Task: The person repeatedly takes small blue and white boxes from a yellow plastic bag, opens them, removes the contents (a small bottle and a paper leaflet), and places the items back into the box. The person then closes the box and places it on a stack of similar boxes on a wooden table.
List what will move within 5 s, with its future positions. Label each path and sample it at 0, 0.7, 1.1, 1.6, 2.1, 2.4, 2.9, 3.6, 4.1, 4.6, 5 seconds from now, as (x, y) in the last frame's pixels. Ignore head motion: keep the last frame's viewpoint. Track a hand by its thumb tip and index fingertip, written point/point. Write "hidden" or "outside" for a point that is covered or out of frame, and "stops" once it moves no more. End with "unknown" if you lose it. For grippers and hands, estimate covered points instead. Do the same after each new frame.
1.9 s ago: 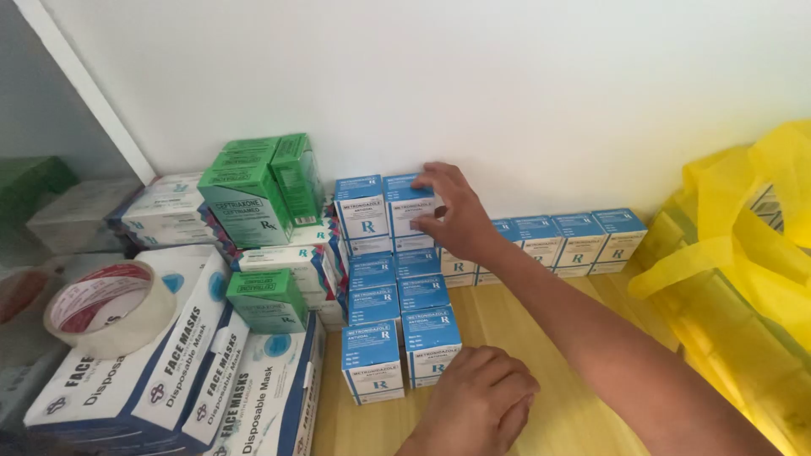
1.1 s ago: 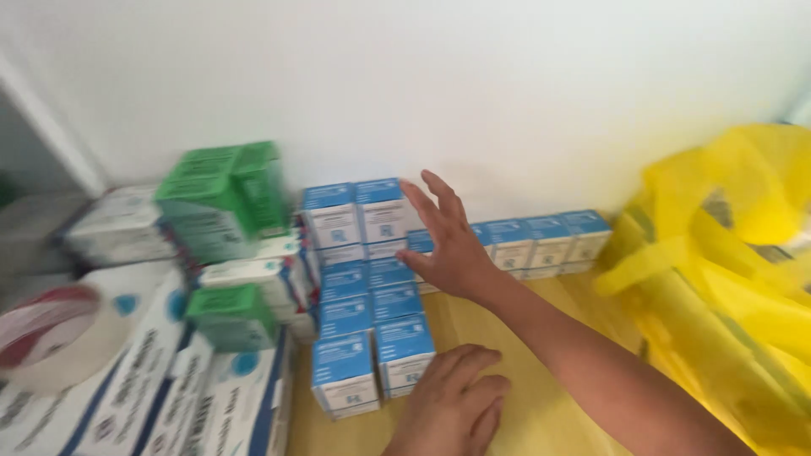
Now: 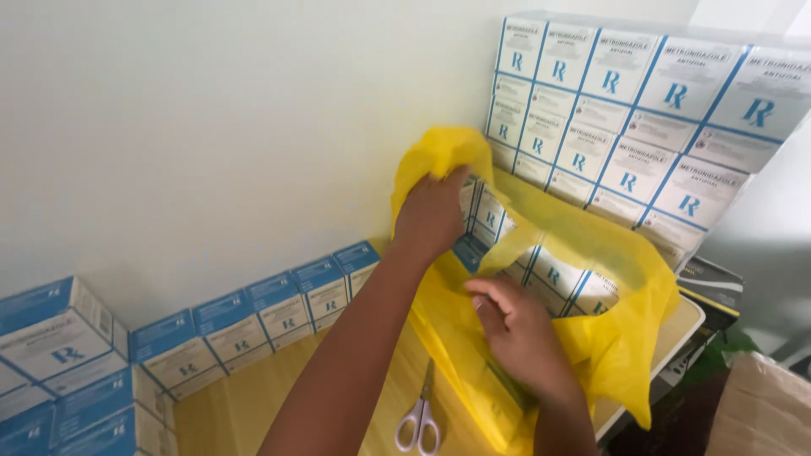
blue and white medicine box: (466, 203) (464, 213) (464, 208) (423, 270) (269, 399) (275, 400) (276, 405) (280, 419) (283, 417) (265, 410) (280, 412)
yellow plastic bag: (532, 285) (529, 283) (536, 280) (515, 282) stops
left hand: (452, 207)/(465, 176) (456, 216)/(454, 195) (451, 225)/(457, 203) (417, 291)/(406, 223) (279, 414)/(257, 355) (261, 404)/(261, 372) (263, 434)/(254, 384) (246, 405)/(256, 352) (249, 403)/(255, 346) (211, 379)/(216, 332) (243, 386)/(231, 373)
right hand: (477, 301)/(471, 287) (484, 222)/(485, 199) (451, 230)/(483, 162) (431, 290)/(474, 187) (289, 418)/(254, 316) (292, 411)/(270, 323) (291, 425)/(260, 334) (283, 418)/(271, 330) (289, 419)/(273, 330) (285, 422)/(264, 341) (306, 351)/(297, 331)

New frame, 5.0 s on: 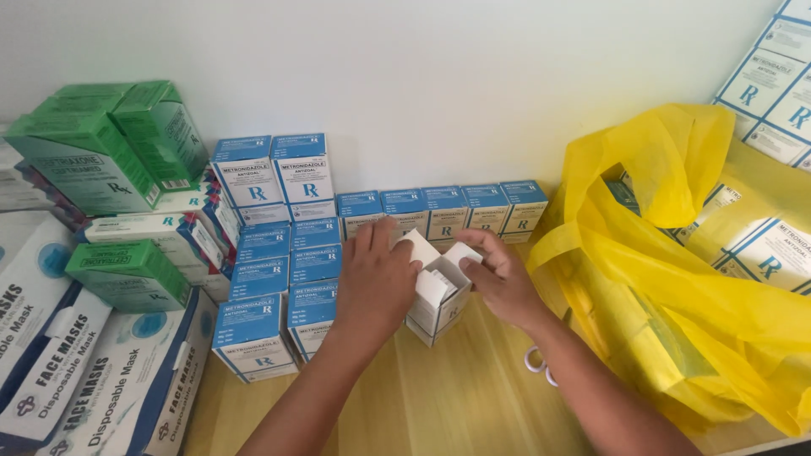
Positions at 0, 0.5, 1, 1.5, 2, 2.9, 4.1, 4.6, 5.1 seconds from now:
blue and white medicine box: (436, 299) (438, 303) (436, 279) (428, 292) (420, 289) (429, 304) stops
small clear bottle: hidden hidden hidden hidden hidden (437, 295) (493, 251) (496, 244) (474, 247)
folded paper leaflet: hidden hidden hidden (440, 272) (437, 262) (501, 286) (475, 298) stops
left hand: (419, 264)/(411, 250) (428, 316)/(426, 266) (439, 334)/(446, 283) (417, 302)/(382, 247) (439, 321)/(417, 256) (424, 333)/(413, 314) (414, 333)/(411, 278) (261, 358)/(259, 246) (275, 364)/(256, 243)
right hand: (462, 260)/(454, 242) (460, 266)/(456, 261) (463, 266)/(457, 261) (460, 266)/(454, 261) (444, 285)/(440, 267) (503, 245)/(496, 233) (551, 227)/(558, 209) (543, 215)/(541, 209) (526, 222)/(521, 211)

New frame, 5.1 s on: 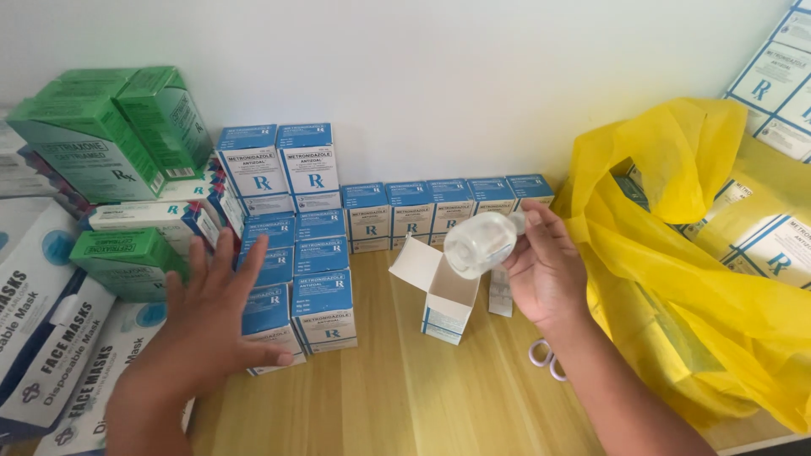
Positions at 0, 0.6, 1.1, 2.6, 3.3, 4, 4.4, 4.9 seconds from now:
blue and white medicine box: (447, 299) (447, 299) (447, 299) (447, 299) (443, 313) (436, 300) (437, 299) (427, 323)
small clear bottle: (483, 243) (439, 284) (436, 306) (503, 211) (456, 279) (434, 292) stops
folded paper leaflet: (499, 294) (499, 294) (499, 294) (499, 294) (499, 294) (493, 282) (498, 220) (489, 337)
left hand: (281, 360)/(262, 238) (431, 328)/(433, 284) (457, 356)/(415, 297) (454, 350)/(454, 302) (440, 330)/(411, 301) (431, 331)/(408, 284) (432, 323)/(431, 290) (466, 326)/(510, 310)
right hand: (536, 219)/(530, 207) (498, 251)/(483, 241) (478, 278)/(469, 242) (540, 233)/(562, 220) (489, 270)/(512, 240) (519, 276)/(492, 253) (510, 239)/(506, 232) (487, 289)/(470, 282)

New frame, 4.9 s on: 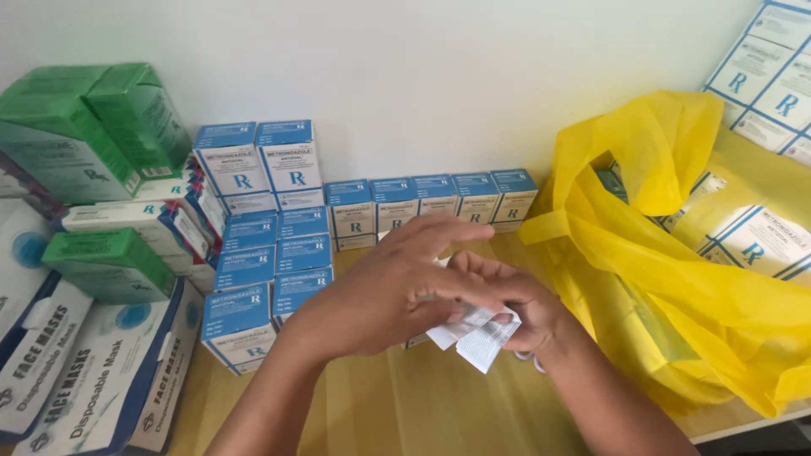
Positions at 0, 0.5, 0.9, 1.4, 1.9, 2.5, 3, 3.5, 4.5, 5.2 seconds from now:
blue and white medicine box: (416, 338) (416, 338) (416, 338) (416, 338) (416, 338) (416, 338) (416, 338) (416, 338) (418, 307) (425, 308)
folded paper leaflet: (476, 332) (482, 327) (455, 270) (452, 289) (459, 272) (431, 273) (425, 287) (420, 283) hidden hidden
left hand: (455, 321)/(499, 304) (471, 321)/(469, 310) (426, 248)/(417, 241) (443, 266)/(440, 266) (435, 238)/(438, 239) (427, 264)/(408, 270) (438, 290)/(413, 289) (419, 284)/(409, 288) (407, 282)/(417, 266) (431, 296)/(436, 243)
right hand: (477, 284)/(460, 277) (478, 275)/(449, 263) (450, 289)/(452, 245) (510, 271)/(495, 259) (492, 284)/(478, 256) (462, 274)/(461, 266) (434, 294)/(440, 283) (436, 293)/(437, 285) (451, 273)/(446, 244) (460, 279)/(452, 235)

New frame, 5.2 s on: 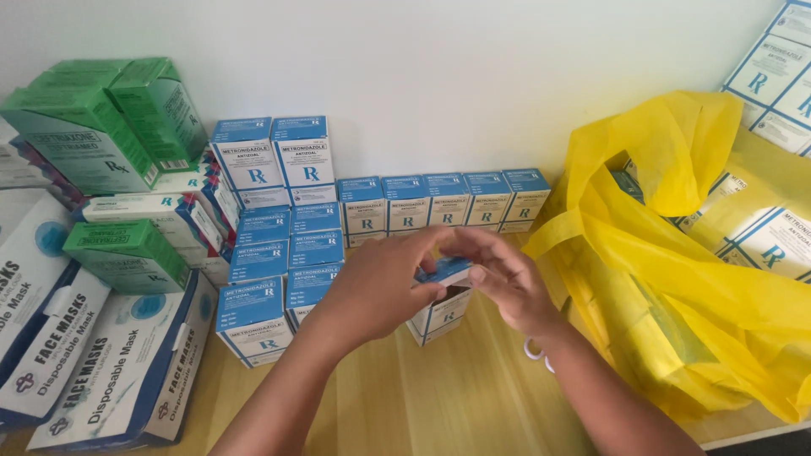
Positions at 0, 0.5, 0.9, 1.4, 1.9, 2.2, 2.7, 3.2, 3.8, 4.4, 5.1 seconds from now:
blue and white medicine box: (438, 304) (436, 307) (439, 302) (433, 297) (378, 161) (357, 160) (341, 152) stops
blue and white medicine box: hidden hidden hidden hidden hidden hidden hidden hidden hidden outside (784, 242)
left hand: (444, 293)/(450, 240) (427, 303)/(427, 286) (430, 303)/(428, 300) (421, 314)/(424, 267) (343, 264)/(325, 196) (338, 304)/(337, 220) (282, 244)/(283, 200) (312, 223)/(322, 188) (591, 258)/(602, 242) (775, 241)/outside (760, 266)/(766, 219)
right hand: (472, 277)/(464, 234) (452, 292)/(449, 283) (475, 291)/(468, 271) (442, 321)/(444, 270) (376, 182)/(398, 135) (358, 177)/(368, 131) (345, 226)/(345, 184) (265, 354)/(249, 332) (645, 259)/(666, 223) outside (726, 284)/outside

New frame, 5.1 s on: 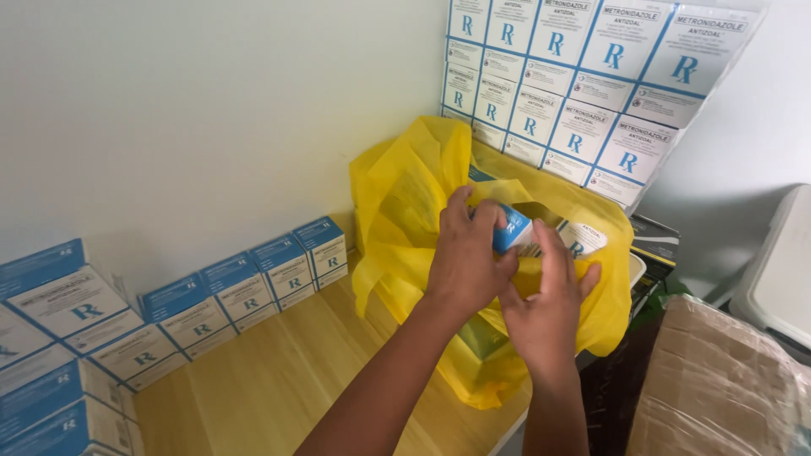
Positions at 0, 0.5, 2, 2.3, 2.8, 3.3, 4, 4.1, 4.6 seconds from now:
blue and white medicine box: (516, 232) (424, 298) (259, 401) (259, 397) (228, 403) (233, 405) (235, 418) (228, 423) (231, 426)
left hand: (511, 254)/(497, 219) (436, 336)/(397, 251) (226, 421)/(216, 370) (227, 419)/(217, 378) (159, 378)/(179, 324) (165, 366)/(174, 349) (219, 410)/(214, 395) (213, 413)/(201, 410) (223, 434)/(206, 343)
right hand: (498, 278)/(534, 226) (417, 319)/(459, 257) (269, 404)/(233, 355) (268, 405)/(231, 355) (250, 412)/(220, 349) (256, 346)/(245, 326) (254, 359)/(245, 342) (254, 361)/(239, 352) (237, 389)/(233, 373)

